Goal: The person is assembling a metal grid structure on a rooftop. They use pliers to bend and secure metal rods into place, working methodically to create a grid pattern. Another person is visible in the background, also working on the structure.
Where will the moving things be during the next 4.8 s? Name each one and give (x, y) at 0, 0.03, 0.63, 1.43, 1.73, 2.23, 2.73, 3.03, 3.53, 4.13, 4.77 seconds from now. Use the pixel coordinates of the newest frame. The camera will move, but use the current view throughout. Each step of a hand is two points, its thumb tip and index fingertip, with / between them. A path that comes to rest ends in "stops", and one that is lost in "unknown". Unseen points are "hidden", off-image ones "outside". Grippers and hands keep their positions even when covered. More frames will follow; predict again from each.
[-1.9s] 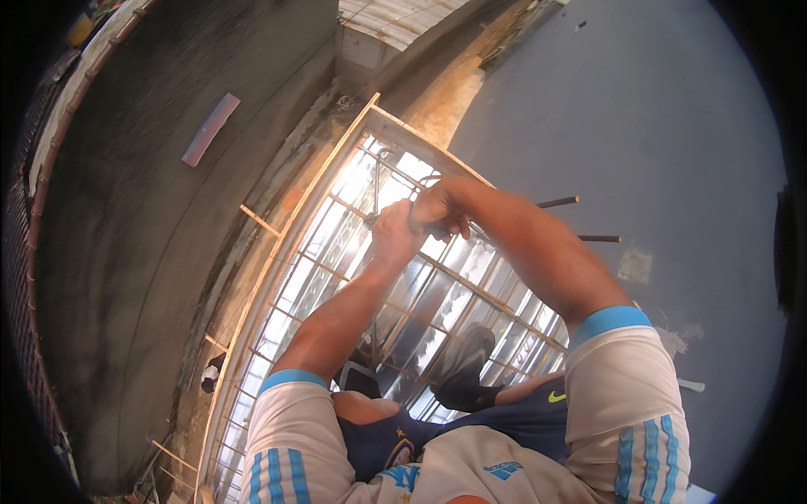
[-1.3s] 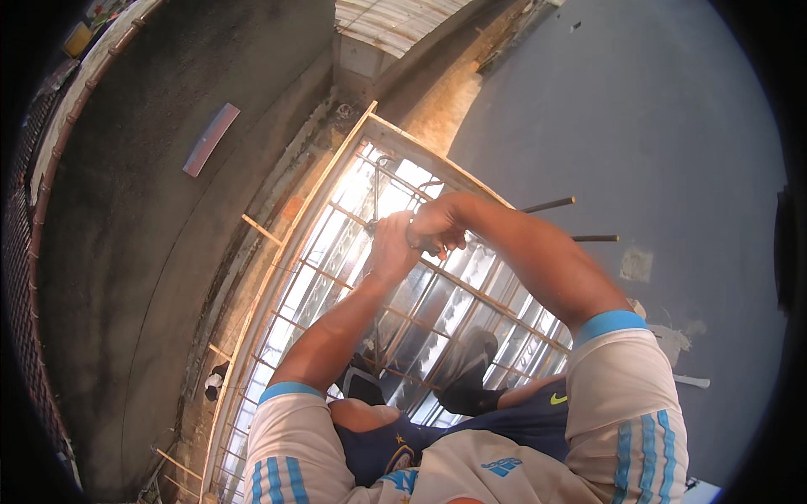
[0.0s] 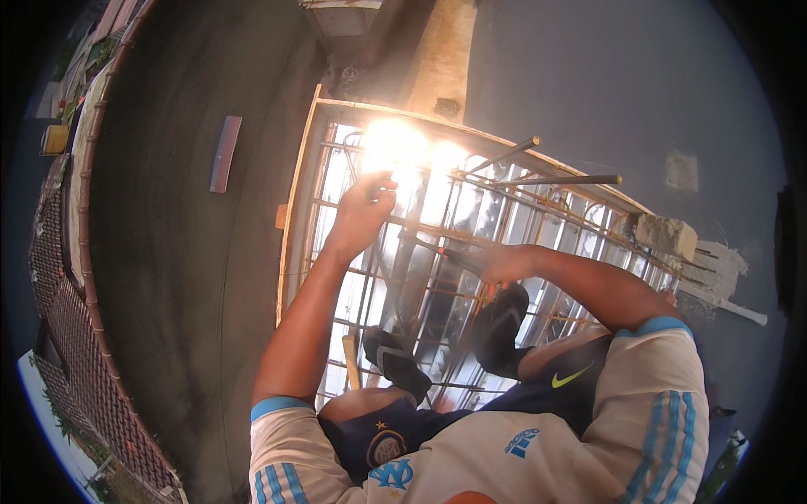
metal pliers: (459, 258) (462, 263) (585, 318) outside (589, 489) outside outside outside outside hidden hidden
dark-handled hammer: (375, 208) (377, 199) (447, 266) (612, 466) outside (142, 442) (235, 418) (489, 375) (705, 259) (685, 437) outside
left hand: (391, 196)/(391, 176) (395, 184)/(394, 164) (476, 245)/(450, 212) (644, 422)/(625, 438) outside/(361, 503) (174, 472)/(151, 450) (247, 474)/(220, 429) (448, 464)/(376, 414) (725, 261)/(716, 207) (686, 448)/(698, 425) outside/(621, 502)
right hand: (486, 281)/(470, 262) (486, 284)/(469, 265) (594, 355)/(586, 345) outside/(630, 481) (584, 502)/(584, 491) outside outside outside outside outside outside

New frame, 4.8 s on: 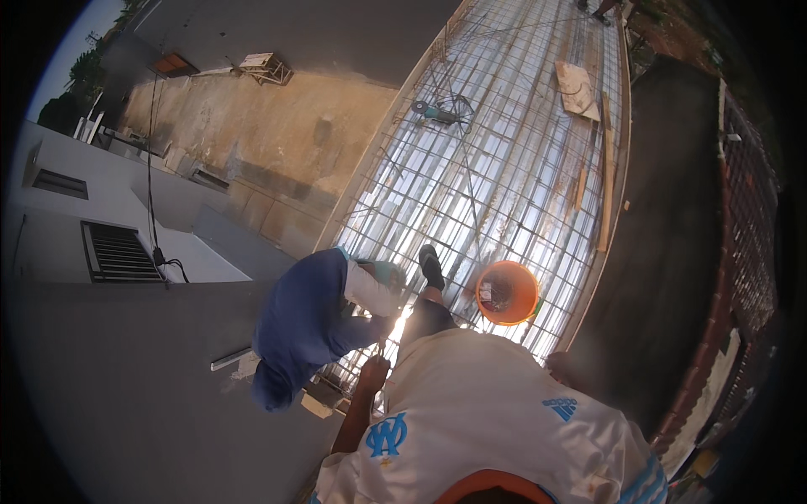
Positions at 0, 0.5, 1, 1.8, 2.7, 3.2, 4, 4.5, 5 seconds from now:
metal pliers: hidden (530, 311) hidden hidden (591, 72) (582, 49) hidden hidden hidden
dark-handled hammer: (380, 354) (357, 228) (425, 108) (435, 98) (467, 45) (477, 48) outside outside outside
left hand: (387, 360)/(385, 366) (363, 231)/(358, 235) (430, 109)/(424, 116) (437, 105)/(434, 107) (471, 47)/(466, 49) (481, 48)/(481, 53) outside/(476, 1) outside outside
right hand: (545, 360)/(544, 360) (533, 291)/(529, 291) (555, 220)/(551, 225) (576, 148)/(575, 154) (587, 61)/(585, 68) (574, 42)/(573, 49) outside/(536, 1) outside outside

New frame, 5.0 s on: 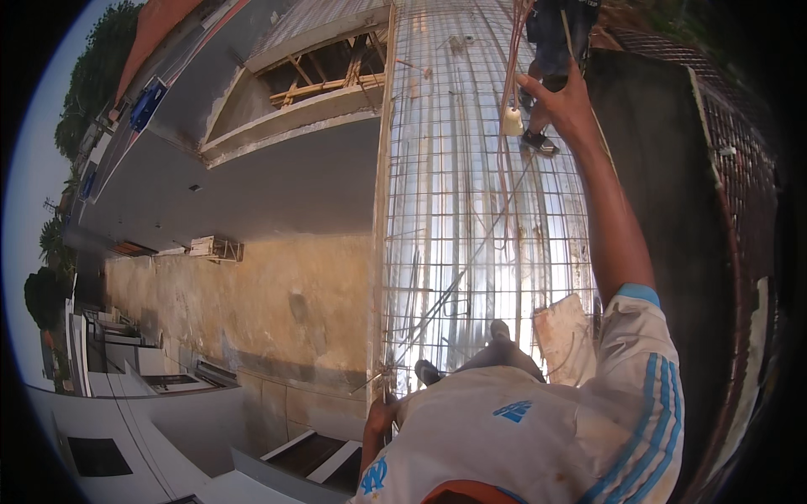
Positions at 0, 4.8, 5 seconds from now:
dark-handled hammer: (385, 401) (722, 409) (703, 432)
extension cord with white socket: (512, 94) outside hidden
left hand: (402, 403)/(397, 406) (719, 419)/(720, 415) (698, 433)/(701, 431)

